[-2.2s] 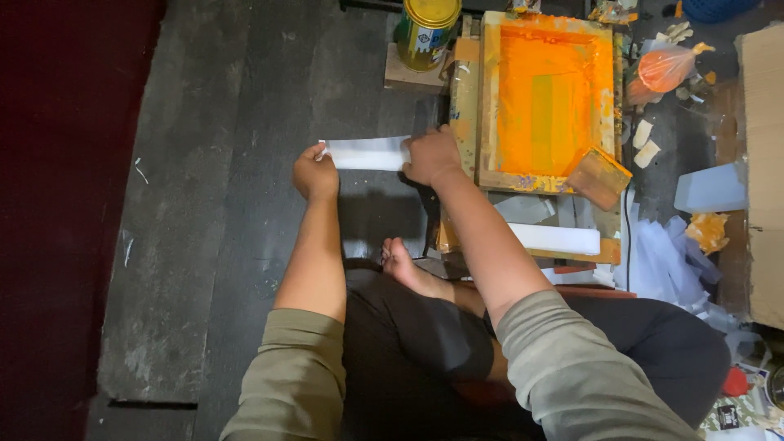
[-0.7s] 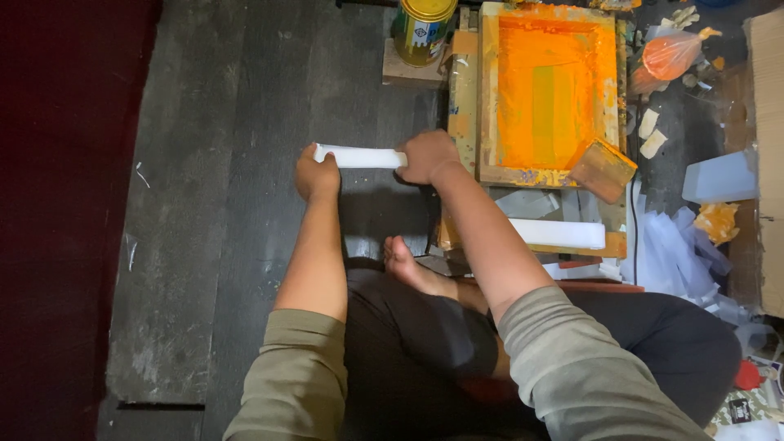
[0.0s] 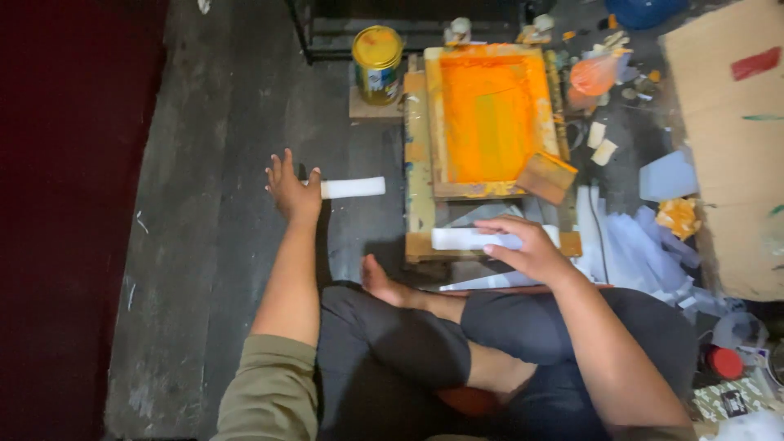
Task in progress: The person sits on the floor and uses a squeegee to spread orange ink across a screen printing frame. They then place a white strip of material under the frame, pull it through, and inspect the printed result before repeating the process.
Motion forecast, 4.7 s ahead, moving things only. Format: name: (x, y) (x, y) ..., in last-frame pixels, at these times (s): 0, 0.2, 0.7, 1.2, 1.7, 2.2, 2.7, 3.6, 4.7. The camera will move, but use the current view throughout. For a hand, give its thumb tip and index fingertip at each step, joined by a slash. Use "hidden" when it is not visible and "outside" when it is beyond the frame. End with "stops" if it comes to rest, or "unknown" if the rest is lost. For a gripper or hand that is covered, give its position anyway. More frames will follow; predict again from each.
left hand: (315, 174)/(286, 153) (355, 175)/(327, 147) (452, 253)/(447, 206) (458, 258)/(452, 222) (456, 253)/(450, 227) (454, 252)/(450, 226) (453, 251)/(450, 222) (457, 251)/(450, 225) (469, 243)/(465, 211)
right hand: (483, 252)/(478, 227) (509, 253)/(502, 221) (520, 254)/(518, 214) (519, 257)/(509, 224) (519, 252)/(514, 228) (521, 252)/(517, 230) (524, 249)/(517, 225) (522, 250)/(515, 225) (522, 236)/(525, 208)

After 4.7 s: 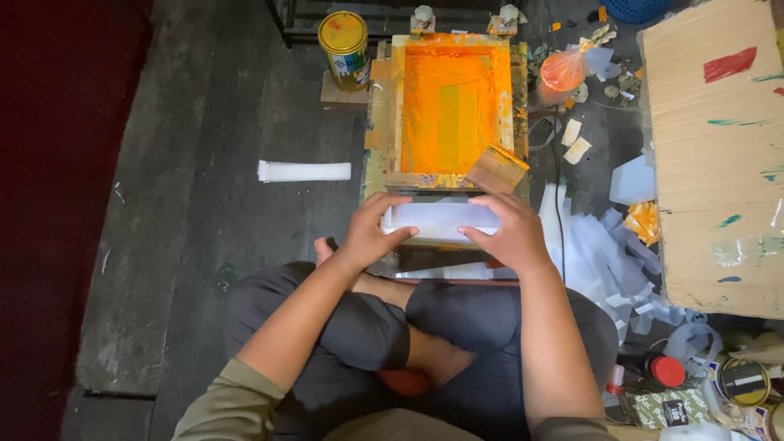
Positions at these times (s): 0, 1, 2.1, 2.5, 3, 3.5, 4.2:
single translucent white strip: (442, 216) (449, 206) (471, 235) (436, 209) (407, 198) (394, 215) (399, 215)
left hand: (414, 233)/(411, 200) (394, 202)/(387, 182) (421, 227)/(419, 216) (382, 194)/(382, 190) (349, 177)/(354, 177) (430, 229)/(424, 213) (412, 205)/(402, 203)
right hand: (467, 229)/(471, 201) (484, 215)/(490, 180) (440, 225)/(431, 211) (462, 212)/(457, 197) (462, 210)/(453, 192) (445, 220)/(440, 205) (453, 218)/(449, 204)

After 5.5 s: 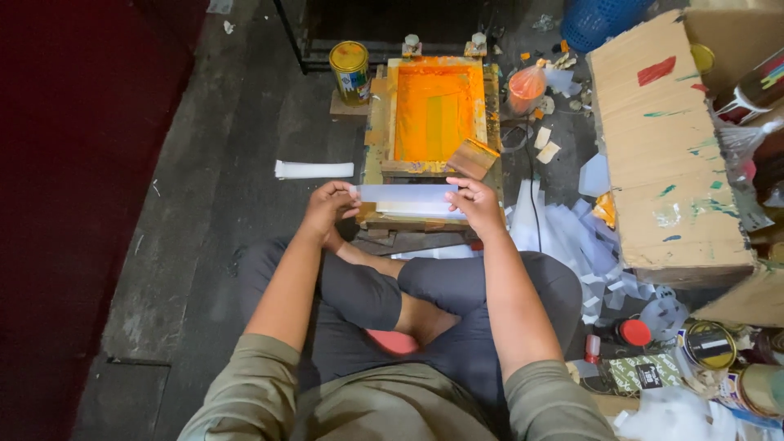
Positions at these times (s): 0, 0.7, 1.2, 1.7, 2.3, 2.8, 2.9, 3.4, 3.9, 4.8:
single translucent white strip: (407, 194) (404, 198) (395, 186) (389, 177) (400, 185) (415, 151) (418, 157) (419, 153) (425, 151) (441, 170)
left hand: (354, 195)/(352, 187) (352, 202)/(351, 193) (350, 199)/(345, 191) (340, 192)/(340, 185) (346, 197)/(346, 191) (366, 160)/(362, 152) (369, 167)/(366, 159) (368, 167)/(367, 158) (370, 169)/(367, 160) (388, 180)/(384, 172)
right hand: (447, 195)/(448, 179) (451, 199)/(453, 192) (440, 190)/(440, 187) (432, 182)/(429, 178) (438, 186)/(438, 183) (466, 147)/(471, 138) (462, 152)/(468, 139) (457, 151)/(459, 135) (460, 148)/(461, 144) (419, 162)/(419, 152)

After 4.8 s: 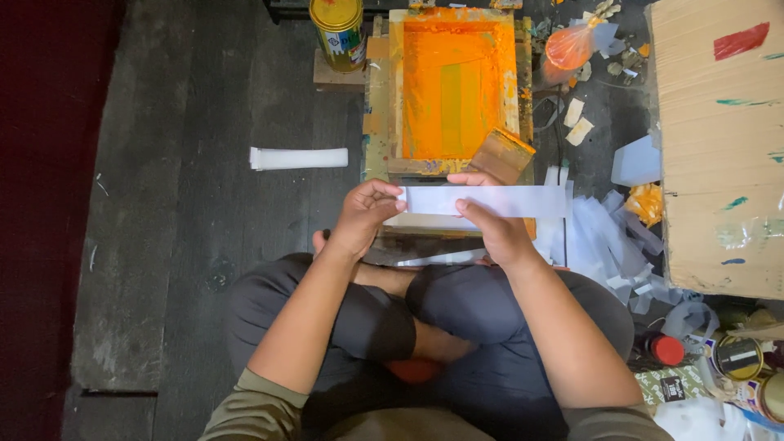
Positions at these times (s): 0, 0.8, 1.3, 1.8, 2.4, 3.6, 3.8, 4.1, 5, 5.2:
single translucent white strip: (483, 201) (484, 215) (490, 214) (459, 210) (407, 194) (397, 186) (398, 186) (397, 185) (381, 194) (372, 199)
left hand: (406, 205)/(401, 191) (422, 231)/(417, 217) (417, 223)/(413, 210) (389, 203)/(386, 189) (345, 183)/(335, 170) (331, 177)/(313, 167) (331, 176)/(313, 167) (330, 175)/(312, 167) (374, 194)/(389, 172) (402, 207)/(410, 186)
right hand: (458, 203)/(453, 177) (425, 223)/(419, 201) (435, 218)/(427, 201) (439, 212)/(434, 191) (443, 210)/(437, 187) (455, 198)/(447, 189) (456, 197)/(449, 191) (461, 195)/(452, 193) (450, 203)/(444, 195) (439, 214)/(435, 200)

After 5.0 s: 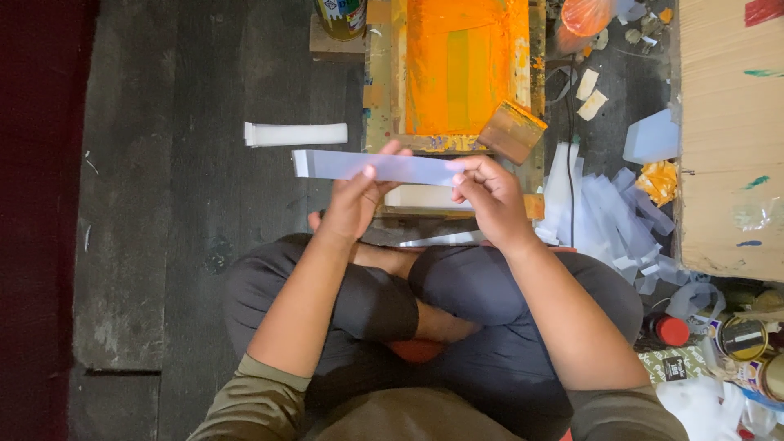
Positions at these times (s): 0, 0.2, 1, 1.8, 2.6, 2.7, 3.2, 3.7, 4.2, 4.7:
single translucent white strip: (380, 168) (370, 174) (384, 189) (383, 179) (452, 159) (454, 160) (464, 162) (467, 161) stops
left hand: (372, 168)/(389, 144) (403, 182)/(411, 158) (428, 199)/(430, 195) (409, 181)/(405, 173) (386, 158)/(396, 153) (389, 159)/(396, 151) (395, 163)/(394, 151) (395, 163)/(393, 152) (392, 161)/(392, 151) (396, 166)/(396, 154)
right hand: (455, 178)/(447, 169) (442, 190)/(438, 174) (430, 207)/(425, 176) (457, 195)/(452, 163) (519, 171)/(515, 150) (522, 169)/(521, 159) (527, 171)/(528, 175) (514, 172)/(514, 167) (475, 177)/(480, 170) (452, 182)/(454, 182)

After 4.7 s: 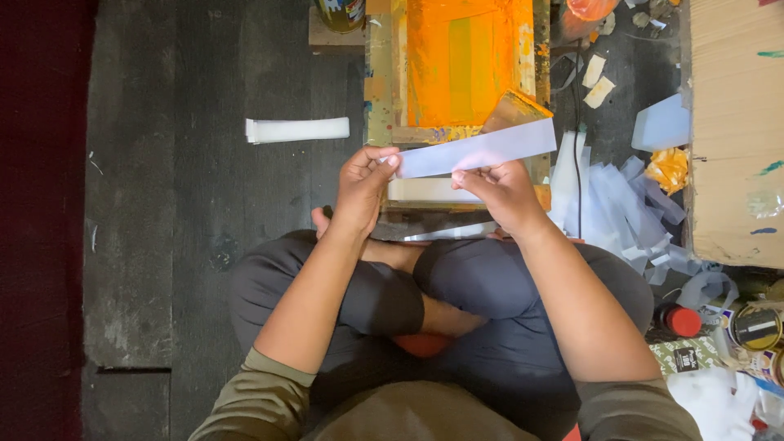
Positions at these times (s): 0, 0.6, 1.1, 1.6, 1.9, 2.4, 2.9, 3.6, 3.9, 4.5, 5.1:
single translucent white strip: (473, 152) (486, 124) (455, 136) (442, 176) (447, 182) (435, 195) (445, 187) (450, 101) (448, 96) (447, 99) (444, 107)
wooden screen printing frame with orange ink: (463, 54) (463, 54) (463, 54) (463, 54) (463, 54) (454, 56) (480, 29) outside outside (507, 9) (490, 29)
wooden squeegee: (517, 116) (517, 116) (517, 116) (517, 116) (517, 116) (502, 131) (538, 86) (609, 13) (604, 18) (596, 38) (566, 78)
left hand: (396, 159)/(396, 148) (428, 185)/(424, 173) (449, 216)/(443, 205) (442, 218)/(436, 207) (439, 224)/(437, 212) (424, 231)/(425, 211) (433, 225)/(444, 195) (444, 153)/(428, 118) (464, 181)/(447, 144) stops
right hand: (453, 174)/(454, 175) (476, 158)/(480, 157) (463, 164)/(464, 161) (482, 149)/(495, 110) (496, 152)/(498, 111) (494, 146)/(502, 108) (498, 96)/(517, 65) (508, 46)/(536, 8) (507, 50)/(532, 11) (500, 63)/(531, 27) (495, 100)/(510, 55)

